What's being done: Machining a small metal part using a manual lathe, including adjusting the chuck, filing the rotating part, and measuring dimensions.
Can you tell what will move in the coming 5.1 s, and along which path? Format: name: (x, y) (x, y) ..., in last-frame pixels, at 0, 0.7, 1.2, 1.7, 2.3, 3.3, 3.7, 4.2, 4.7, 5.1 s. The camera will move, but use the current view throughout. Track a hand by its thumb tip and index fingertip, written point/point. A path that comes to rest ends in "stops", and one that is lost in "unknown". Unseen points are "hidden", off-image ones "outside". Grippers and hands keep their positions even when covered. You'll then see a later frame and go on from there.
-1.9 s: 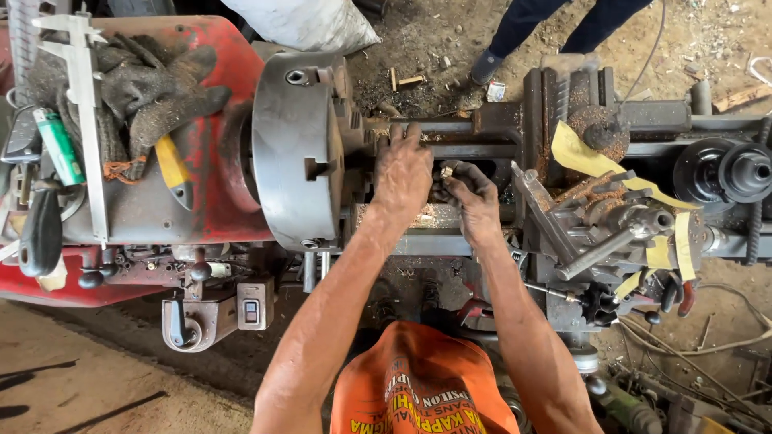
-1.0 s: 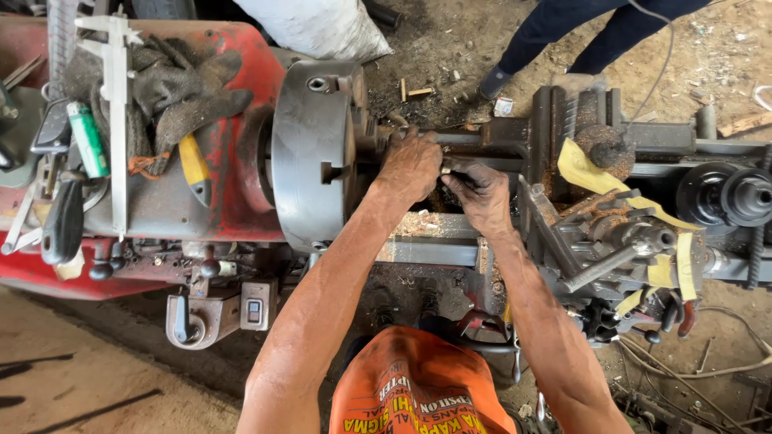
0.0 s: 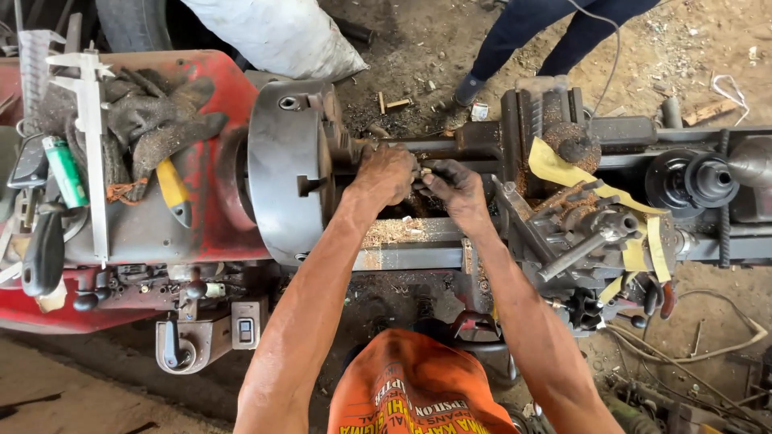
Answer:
small brass bushing: (425, 172) (423, 173) (421, 172) (416, 166) (406, 180) (403, 174) stops
blue-grey switch lever: (171, 342) (171, 342) (171, 342) (171, 342) (158, 362) (151, 355) stops
left hand: (392, 193)/(401, 185) (406, 171)/(400, 173) (404, 175)/(401, 175) (401, 281)/(411, 278) (140, 339)/(108, 342) (219, 380)/(201, 383) (215, 398)/(202, 400) (214, 399)/(198, 404) (153, 340)/(127, 359) (158, 334)/(142, 357)
right hand: (423, 177)/(423, 168) (415, 180)/(419, 164) (418, 180)/(422, 168) (420, 163)/(419, 179) (406, 170)/(410, 185) (399, 166)/(406, 171) (402, 166)/(415, 172) (412, 167)/(421, 163) (400, 164)/(403, 173) (406, 164)/(408, 176)

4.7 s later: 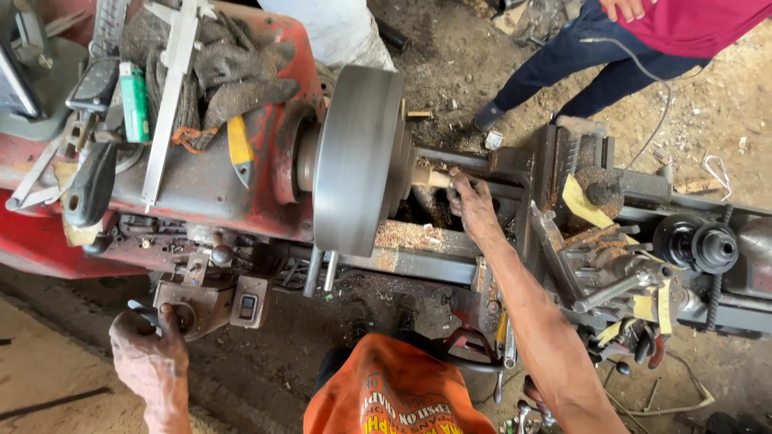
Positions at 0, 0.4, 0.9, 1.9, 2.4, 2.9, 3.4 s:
small brass bushing: (452, 182) (453, 180) (454, 178) (455, 181) (455, 183) (452, 268) (447, 397)
blue-grey switch lever: (147, 313) (147, 311) (147, 309) (172, 307) stops
left hand: (160, 299)/(128, 314) (163, 294)/(141, 315) (165, 294)/(150, 315) (189, 393)/(170, 412) (228, 390)/(212, 405) (298, 372)/(289, 371) (446, 411)/(456, 393)
right hand: (452, 171)/(450, 180) (457, 173)/(453, 184) (457, 171)/(457, 189) (456, 171)/(459, 193) (456, 173)/(453, 190) (437, 274)/(447, 294) (442, 408)/(445, 395)

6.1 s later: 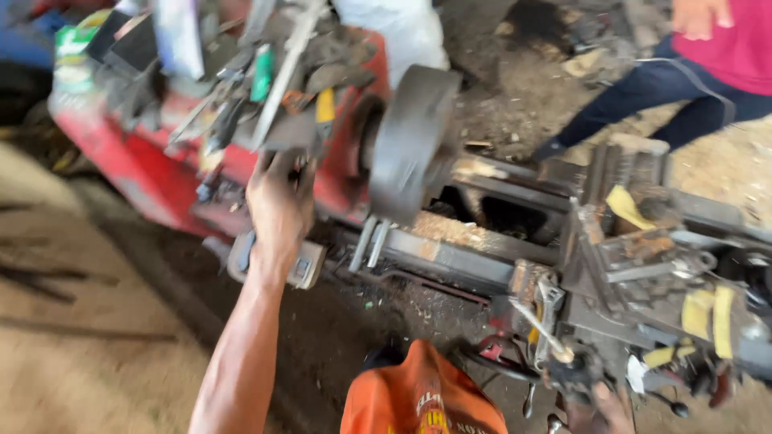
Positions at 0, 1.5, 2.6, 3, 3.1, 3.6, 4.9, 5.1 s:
small brass bushing: hidden (531, 328) (534, 331) (525, 327) (535, 324) (572, 322) (658, 366) (657, 365)
steel shaft with black turbine wheel: (564, 357) (584, 348) (582, 348) (578, 346) (583, 346) (584, 345) (636, 384) (636, 384)
left hand: (315, 165)/(308, 157) (539, 340)/(530, 315) (530, 342)/(507, 322) (521, 342)/(515, 298) (513, 334)/(497, 264) (579, 339)/(571, 319) (662, 377)/(658, 359) (662, 377)/(655, 358)
right hand: (602, 373)/(578, 347) (598, 378)/(603, 329) (587, 370)/(592, 334) (589, 368)/(589, 337) (599, 369)/(596, 342) (616, 387)/(624, 343) (634, 386)/(605, 356) (632, 384)/(611, 364)

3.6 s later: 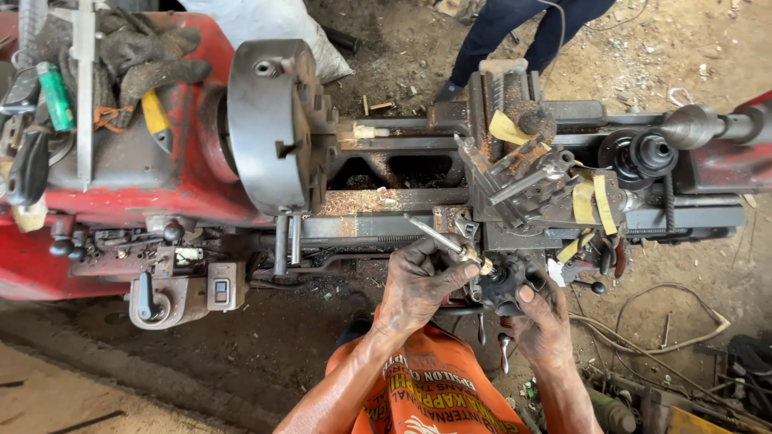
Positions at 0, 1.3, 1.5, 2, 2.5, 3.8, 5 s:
small brass bushing: (468, 254) (541, 268) (540, 268) (540, 270) (543, 272) (519, 284) hidden
steel shaft with black turbine wheel: (487, 270) (521, 292) (522, 292) (516, 294) (518, 296) (523, 294) (521, 289)
left hand: (476, 268)/(467, 252) (547, 277)/(539, 262) (546, 277)/(538, 262) (548, 281)/(538, 267) (550, 283)/(544, 270) (540, 302)/(531, 286) (518, 296)/(507, 286)
right hand: (525, 297)/(527, 254) (542, 289)/(515, 271) (541, 288)/(521, 277) (540, 290)/(518, 281) (546, 289)/(525, 281) (553, 297)/(559, 280) (544, 288)/(548, 278)

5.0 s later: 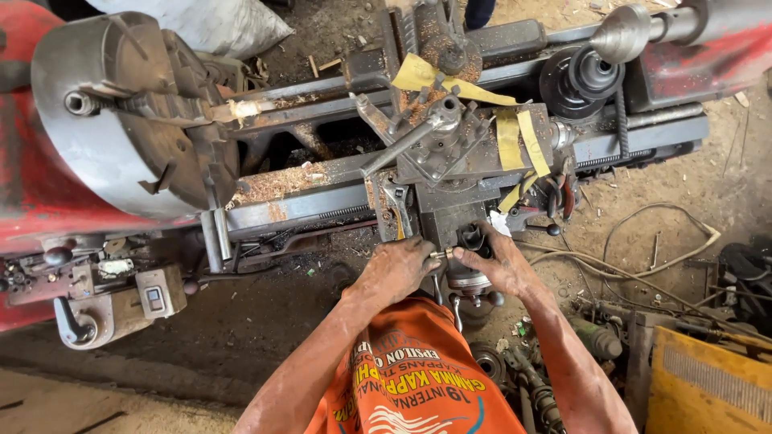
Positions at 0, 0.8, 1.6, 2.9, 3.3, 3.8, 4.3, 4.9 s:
steel shaft with black turbine wheel: (458, 248) (459, 215) (465, 219) stops
small piece of sandpaper: hidden hidden hidden hidden (269, 119) (264, 119) (255, 111) (259, 111)
left hand: (436, 263)/(429, 252) (429, 227)/(432, 217) (250, 269)/(255, 266) (258, 99)/(268, 113) (281, 88)/(289, 100) (262, 122)/(262, 121) (250, 129)/(245, 119) (262, 112)/(266, 111)
right hand: (461, 251)/(472, 236) (433, 230)/(468, 208) (240, 92)/(255, 114) (245, 86)/(255, 73) (269, 77)/(261, 57) (267, 120)/(260, 105) (265, 104)/(261, 91) (264, 137)/(254, 112)

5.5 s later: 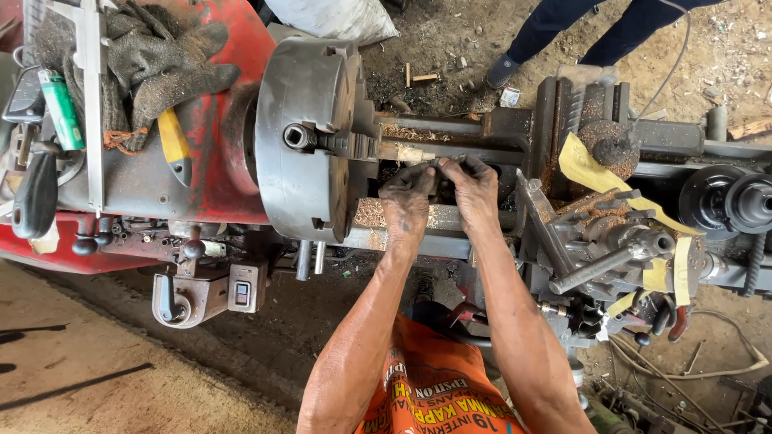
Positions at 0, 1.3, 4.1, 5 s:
small piece of sandpaper: (433, 165) (432, 156) (420, 213) (426, 213)
left hand: (433, 167)/(430, 163) (432, 163)/(427, 164) (415, 215)/(416, 208) (422, 214)/(421, 211)
right hand: (442, 160)/(452, 161) (440, 153)/(447, 154) (426, 216)/(425, 210) (440, 215)/(439, 212)

